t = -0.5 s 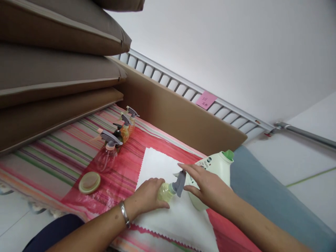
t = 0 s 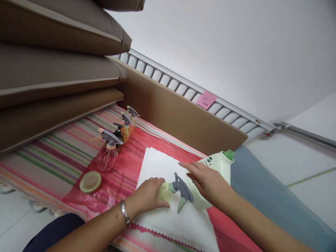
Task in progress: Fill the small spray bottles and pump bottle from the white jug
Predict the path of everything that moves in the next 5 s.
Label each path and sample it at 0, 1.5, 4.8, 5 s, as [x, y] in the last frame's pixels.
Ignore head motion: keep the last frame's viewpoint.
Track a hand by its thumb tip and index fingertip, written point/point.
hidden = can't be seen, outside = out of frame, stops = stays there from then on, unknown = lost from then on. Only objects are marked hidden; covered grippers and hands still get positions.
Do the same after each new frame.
clear pink spray bottle: [107, 159] [107, 159] [114, 158] [158, 167]
grey spray head with pink trigger: [110, 138] [110, 138] [131, 137] [183, 152]
right hand: [189, 174]/[178, 166] [185, 187]/[184, 188] [130, 141]/[130, 145] [178, 151]/[177, 153]

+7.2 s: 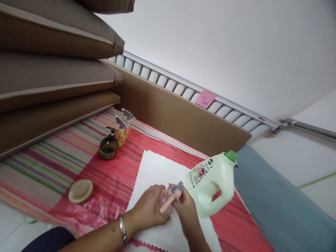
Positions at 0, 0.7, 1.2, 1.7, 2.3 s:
clear pink spray bottle: [165, 201] [164, 201] [158, 194] [161, 197] [151, 178]
grey spray head with pink trigger: [176, 192] [180, 191] [174, 182] [177, 182] [226, 175]
left hand: [167, 213]/[169, 193] [164, 214]/[165, 190] [160, 200]/[160, 184] [162, 208]/[162, 188] [155, 187]/[151, 168]
right hand: [169, 193]/[170, 185] [183, 192]/[175, 184] [161, 213]/[158, 196] [166, 190]/[172, 182] [213, 180]/[214, 175]

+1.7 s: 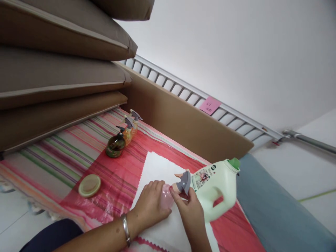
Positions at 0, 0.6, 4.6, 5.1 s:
clear pink spray bottle: [166, 197] [157, 178] [167, 202] [168, 203]
grey spray head with pink trigger: [183, 183] [232, 180] [164, 182] [164, 182]
white jug with green spout: [215, 188] [215, 188] [236, 237] [237, 236]
left hand: [167, 208]/[167, 189] [160, 187]/[157, 169] [170, 224]/[171, 194] [171, 225]/[172, 193]
right hand: [173, 190]/[178, 183] [220, 184]/[220, 180] [258, 241]/[266, 239] [254, 247]/[256, 251]

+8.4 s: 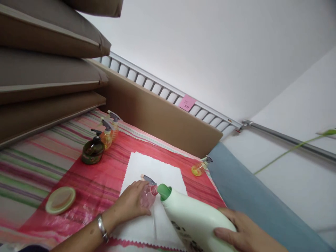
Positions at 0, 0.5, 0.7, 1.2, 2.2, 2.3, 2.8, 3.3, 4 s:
clear pink spray bottle: [148, 196] [145, 197] [145, 196] [145, 196] [134, 175] [135, 177] [147, 195] stops
grey spray head with pink trigger: [148, 180] [148, 180] [148, 180] [148, 180] [149, 181] [148, 181] [213, 163] [187, 165] [168, 184]
white jug with green spout: hidden [211, 194] [202, 178] [196, 176] [193, 176] stops
left hand: [148, 214]/[151, 186] [144, 207]/[149, 183] [142, 208]/[147, 182] [143, 207]/[148, 182] [137, 184]/[136, 165] [139, 188]/[137, 167] [147, 210]/[148, 184] [148, 214]/[149, 187] [150, 216]/[149, 185]

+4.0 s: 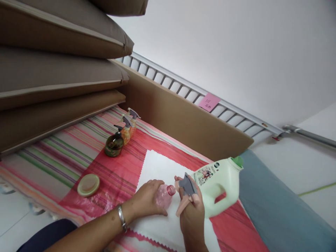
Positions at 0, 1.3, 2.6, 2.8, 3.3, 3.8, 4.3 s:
clear pink spray bottle: [164, 197] [163, 197] [156, 204] [157, 204] [160, 204] [160, 200] [160, 201]
grey spray head with pink trigger: [187, 188] [177, 188] [175, 189] [175, 191] [177, 192] [176, 186] [176, 185]
left hand: [166, 217]/[166, 185] [165, 211]/[166, 190] [169, 190]/[174, 184] [173, 199]/[174, 187] [172, 193]/[175, 188] [178, 203]/[175, 190] [177, 199]/[174, 191]
right hand: [185, 189]/[189, 177] [171, 190]/[172, 182] [168, 190]/[172, 190] [168, 192]/[172, 191] [181, 198]/[182, 184] [177, 188]/[178, 190] [176, 187]/[181, 192]

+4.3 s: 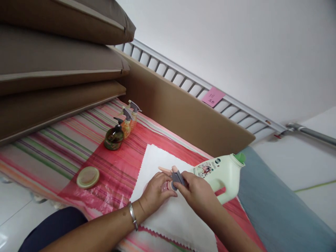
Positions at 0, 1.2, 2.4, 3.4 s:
left hand: [177, 193]/[174, 185] [176, 193]/[174, 181] [176, 195]/[175, 180] [174, 195]/[176, 192]

